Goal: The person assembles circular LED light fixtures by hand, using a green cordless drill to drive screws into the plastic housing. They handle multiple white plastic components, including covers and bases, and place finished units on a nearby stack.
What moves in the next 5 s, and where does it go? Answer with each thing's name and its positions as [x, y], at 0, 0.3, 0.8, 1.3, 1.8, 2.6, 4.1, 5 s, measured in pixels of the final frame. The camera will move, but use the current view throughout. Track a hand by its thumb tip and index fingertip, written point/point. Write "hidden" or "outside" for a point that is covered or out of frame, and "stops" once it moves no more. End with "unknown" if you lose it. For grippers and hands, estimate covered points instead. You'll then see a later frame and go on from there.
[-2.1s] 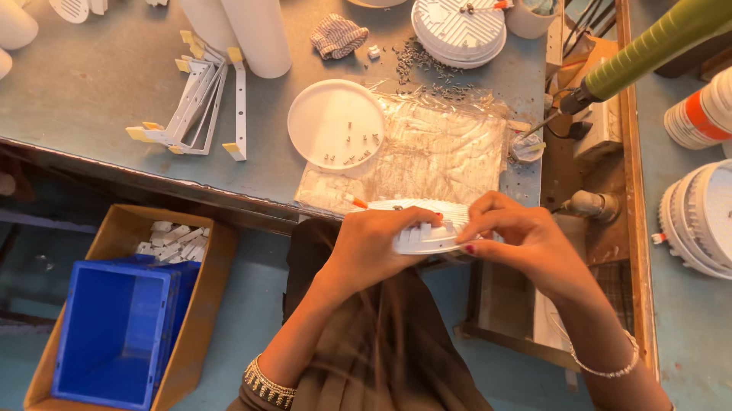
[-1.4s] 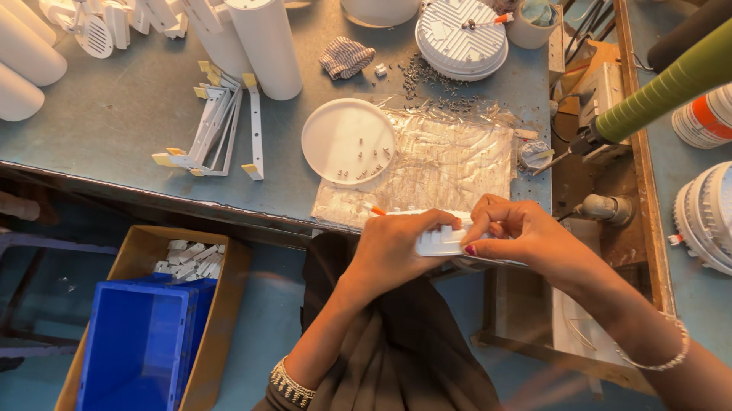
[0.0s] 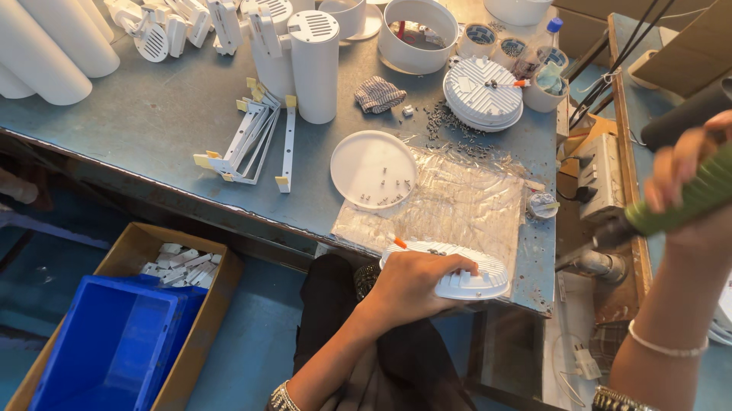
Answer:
round white LED fixture with cover: [452, 271] [453, 264] [459, 263] [460, 263] [460, 259] [435, 240] [463, 257] [435, 275]
green electric screwdriver: [681, 203] [669, 297] [648, 314] [640, 309] [625, 307] [682, 222] [635, 139] [635, 139]
left hand: [469, 301]/[471, 270] [466, 290]/[465, 260] [468, 281]/[468, 256] [466, 279]/[468, 255] [471, 276]/[468, 251] [436, 254]/[426, 229] [396, 244]/[419, 226] [424, 296]/[448, 275]
right hand: outside/[703, 159] outside outside outside [727, 369]/[715, 361] outside/[700, 210] [487, 281]/[501, 247] [487, 290]/[473, 266]

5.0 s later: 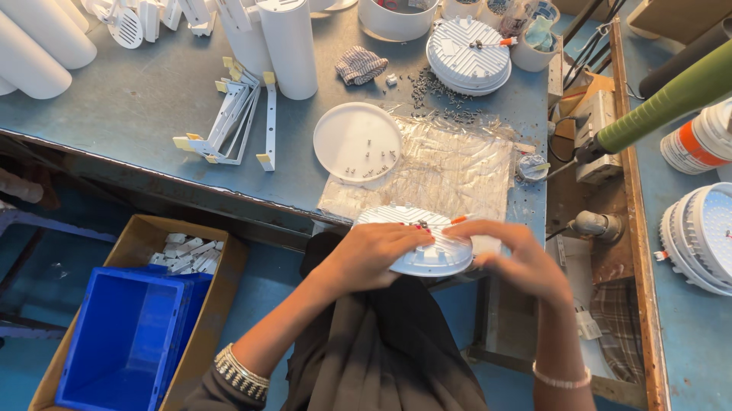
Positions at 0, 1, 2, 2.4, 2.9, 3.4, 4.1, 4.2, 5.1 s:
round white LED fixture with cover: [416, 240] [412, 240] [413, 238] [412, 234] [418, 218] [425, 219] [421, 208] stops
translucent round cover used as a screw tray: [357, 142] [366, 147] [387, 158] stops
left hand: [407, 261]/[429, 239] [407, 264]/[427, 239] [409, 260]/[426, 235] [405, 257]/[426, 232] [417, 239]/[425, 208] [425, 233]/[437, 207] [435, 223]/[435, 198] stops
right hand: [468, 251]/[454, 228] [401, 180]/[400, 172] [380, 166]/[372, 161] [359, 165]/[356, 162] [468, 197]/[464, 193] [456, 231]/[454, 230] [451, 215]/[444, 210] [450, 213]/[443, 210] [450, 212]/[443, 202]

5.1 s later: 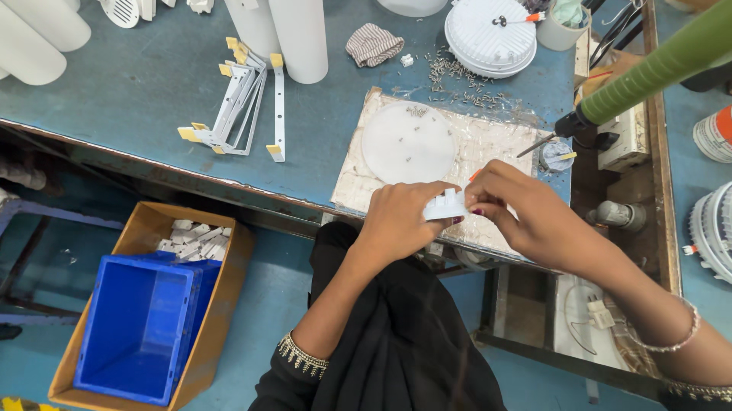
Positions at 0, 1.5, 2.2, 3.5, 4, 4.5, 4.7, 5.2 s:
round white LED fixture with cover: [444, 204] [456, 206] [459, 209] [459, 210] [459, 209] [461, 202] [463, 211] [430, 263]
green electric screwdriver: [646, 75] hidden [694, 208] [654, 200] [647, 204] [638, 212] [640, 214] [695, 260]
left hand: [458, 220]/[457, 191] [459, 224]/[457, 196] [460, 226]/[457, 196] [460, 228]/[460, 197] [461, 226]/[460, 196] [460, 220]/[460, 190] [459, 230]/[463, 200] [422, 295]/[450, 279]

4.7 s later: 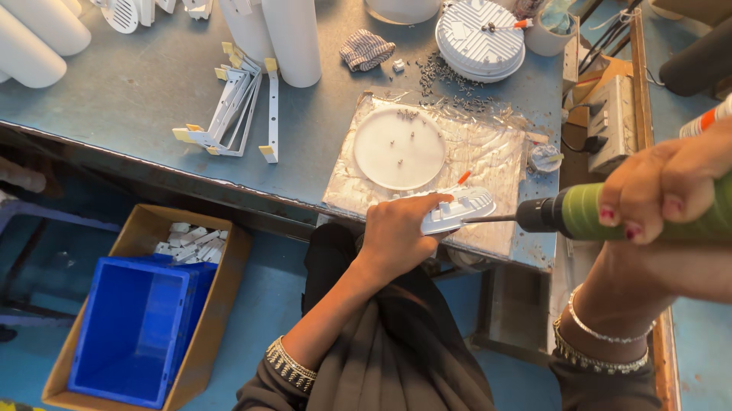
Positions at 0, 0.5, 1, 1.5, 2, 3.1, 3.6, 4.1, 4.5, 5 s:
round white LED fixture with cover: [448, 209] [416, 264] [412, 259] [419, 235] [421, 171] [446, 204] [451, 222] [448, 220] [450, 236] [429, 152]
green electric screwdriver: [618, 211] [672, 255] [622, 30] stops
left hand: [445, 228]/[449, 198] [410, 292]/[437, 276] [407, 289]/[433, 278] [396, 254]/[402, 231] [365, 161]/[382, 157] [399, 193]/[413, 190] [412, 203]/[421, 200] [412, 209]/[418, 205] [417, 219]/[424, 212] [382, 147]/[389, 140]
right hand: [707, 196]/[698, 208] outside/[731, 232] [658, 214]/[657, 217] [478, 189]/[476, 194] [491, 192]/[473, 189] [493, 201]/[469, 191] [504, 199]/[474, 190] [496, 200]/[470, 194] [496, 203]/[472, 200] [508, 188]/[481, 182]

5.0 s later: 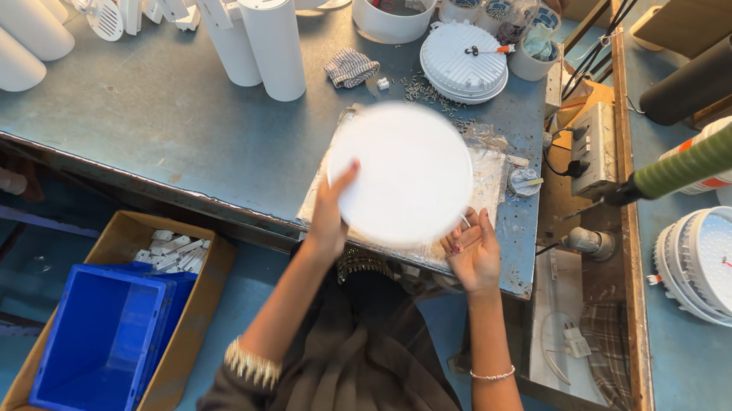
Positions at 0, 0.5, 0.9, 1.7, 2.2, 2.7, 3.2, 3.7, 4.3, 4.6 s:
round white LED fixture with cover: [400, 174] [360, 47] [353, 39] [337, 48] stops
translucent round cover used as a screw tray: [359, 170] [359, 170] [359, 170] [359, 170] [359, 170] [359, 170] [379, 160] [377, 157] [367, 158] [366, 159]
left hand: [355, 166]/[366, 158] [346, 22]/[330, 38] [362, 31]/[360, 36] [631, 372]/[573, 333] outside outside [345, 158]/[335, 151] [344, 165]/[335, 151] stops
right hand: [485, 211]/[457, 204] [474, 213]/[457, 212] [471, 215]/[456, 213] [538, 347]/[507, 329] [499, 386]/[448, 349] [465, 213]/[451, 210] [446, 222]/[440, 219] [431, 205]/[426, 203] [382, 160]/[384, 156] [374, 156]/[379, 155]

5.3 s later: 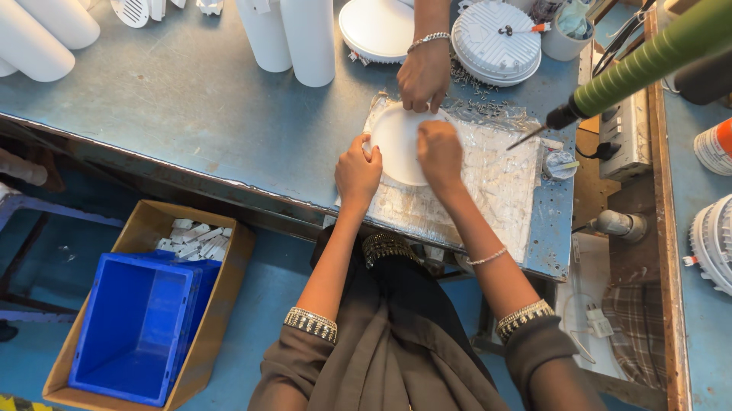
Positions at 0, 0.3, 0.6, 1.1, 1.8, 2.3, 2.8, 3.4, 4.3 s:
translucent round cover used as a screw tray: [409, 144] [417, 143] [417, 142] [423, 129] stops
round ribbed white LED housing: [723, 242] [723, 242] [723, 242] [723, 242] [723, 242] [723, 242] [723, 242] [723, 242] outside
left hand: [376, 149]/[369, 137] [378, 147]/[370, 138] [375, 146]/[370, 138] [375, 149]/[370, 140] [373, 152]/[371, 143] [373, 151]/[373, 143] [372, 151]/[372, 143] [362, 135]/[376, 150] [411, 178]/[415, 168]
right hand: [424, 130]/[422, 129] [494, 94]/[495, 84] [502, 137]/[499, 133] [491, 161]/[488, 156] [489, 162]/[486, 157] [489, 163]/[486, 158] [491, 161]/[489, 155] outside outside

